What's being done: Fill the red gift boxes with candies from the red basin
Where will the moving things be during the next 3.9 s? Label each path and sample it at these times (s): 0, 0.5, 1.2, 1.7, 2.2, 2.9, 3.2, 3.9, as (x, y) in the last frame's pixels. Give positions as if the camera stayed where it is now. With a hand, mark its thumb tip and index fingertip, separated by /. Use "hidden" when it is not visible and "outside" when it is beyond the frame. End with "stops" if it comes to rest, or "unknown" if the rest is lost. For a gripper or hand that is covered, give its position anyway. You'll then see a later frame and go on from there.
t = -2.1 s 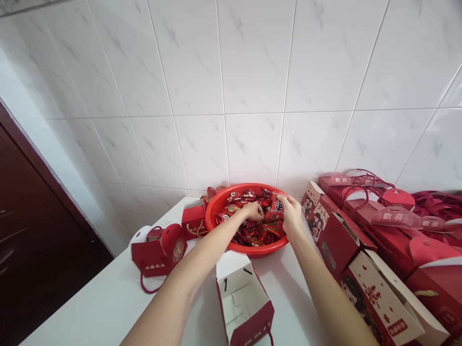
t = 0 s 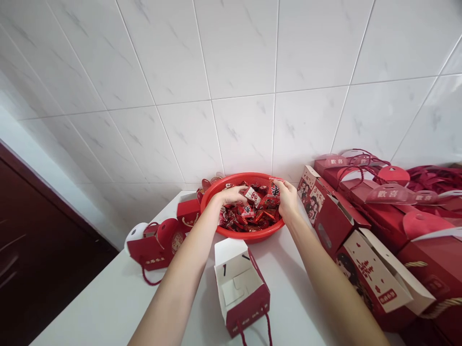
bunch of red wrapped candies: (272, 196) (271, 195) (270, 196) (272, 196) (270, 196) (269, 195) (263, 194) (270, 195)
left hand: (245, 205)/(252, 190) (258, 206)/(264, 200) (260, 216)/(257, 209) (263, 216)/(259, 216) (255, 218)/(258, 220) (252, 192)/(248, 195) (251, 195)/(250, 195) (249, 186)/(249, 188)
right hand: (274, 180)/(273, 182) (274, 181)/(274, 183) (273, 180)/(273, 181) (273, 181)/(274, 183) (272, 182)/(273, 184) (267, 184)/(267, 185) (262, 187)/(263, 188) (268, 182)/(269, 184)

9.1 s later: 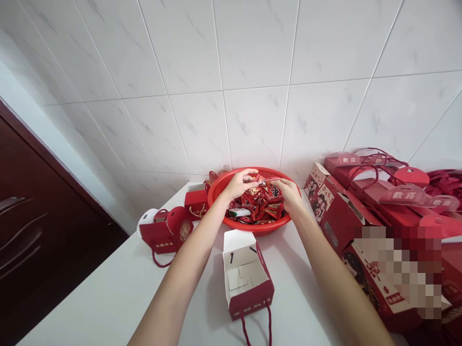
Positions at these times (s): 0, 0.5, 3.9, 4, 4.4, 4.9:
red candy packet with yellow patch: hidden hidden (239, 184) (239, 182) (244, 176) (241, 184)
left hand: (259, 184)/(258, 174) (253, 177)/(252, 173) (240, 194)/(237, 191) (239, 191)/(236, 189) (237, 187)/(240, 173) (240, 195)/(240, 173)

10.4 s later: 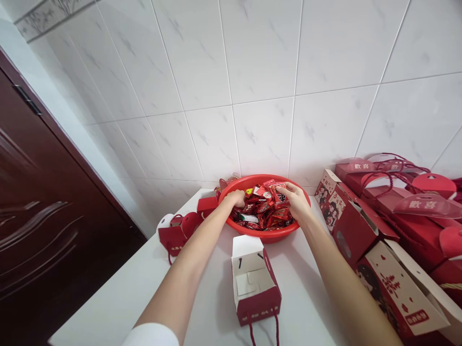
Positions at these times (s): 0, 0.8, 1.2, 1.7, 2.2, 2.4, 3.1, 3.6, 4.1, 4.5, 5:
small red gift box with cord handles: (256, 283) (256, 283) (256, 283) (256, 283) (256, 283) (256, 283) (256, 283) (256, 283) (257, 286) (258, 294) (255, 296)
bunch of red wrapped candies: (277, 193) (276, 194) (276, 194) (277, 194) (277, 194) (277, 195) (278, 194) (271, 192) (249, 224) (245, 247) (250, 288)
left hand: (241, 209)/(244, 205) (237, 200)/(246, 191) (235, 205)/(245, 204) (232, 210)/(241, 213) (238, 208)/(241, 210) (233, 217)/(238, 215) (232, 223)/(235, 219) (242, 206)/(223, 214) (237, 255)/(226, 256) (228, 268)/(236, 263) (227, 271)/(238, 265)
right hand: (274, 186)/(275, 187) (274, 186)/(276, 187) (274, 187)/(275, 188) (274, 187)/(275, 187) (275, 186)/(275, 187) (274, 187)/(275, 187) (275, 186)/(276, 186) (270, 183)/(270, 183) (246, 221)/(252, 223) (244, 253)/(251, 256) (237, 274)/(235, 272)

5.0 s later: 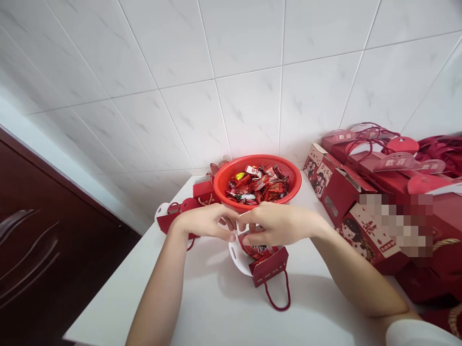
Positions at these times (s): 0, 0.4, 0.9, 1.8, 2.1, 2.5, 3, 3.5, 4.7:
small red gift box with cord handles: (261, 258) (261, 254) (268, 258) (263, 259) (259, 253) (268, 259) (317, 285) outside hidden
left hand: (235, 241)/(244, 235) (235, 243)/(246, 224) (241, 260)/(252, 245) (259, 262)/(266, 246) (257, 258)/(256, 237) (276, 267)/(292, 234) outside/(334, 289) (297, 287)/(307, 268) (314, 276)/(319, 267)
right hand: (246, 240)/(244, 239) (270, 251)/(258, 230) (286, 251)/(276, 224) (288, 272)/(306, 265) (277, 277)/(289, 265) (286, 256)/(283, 246) (372, 246)/(362, 234) outside unknown

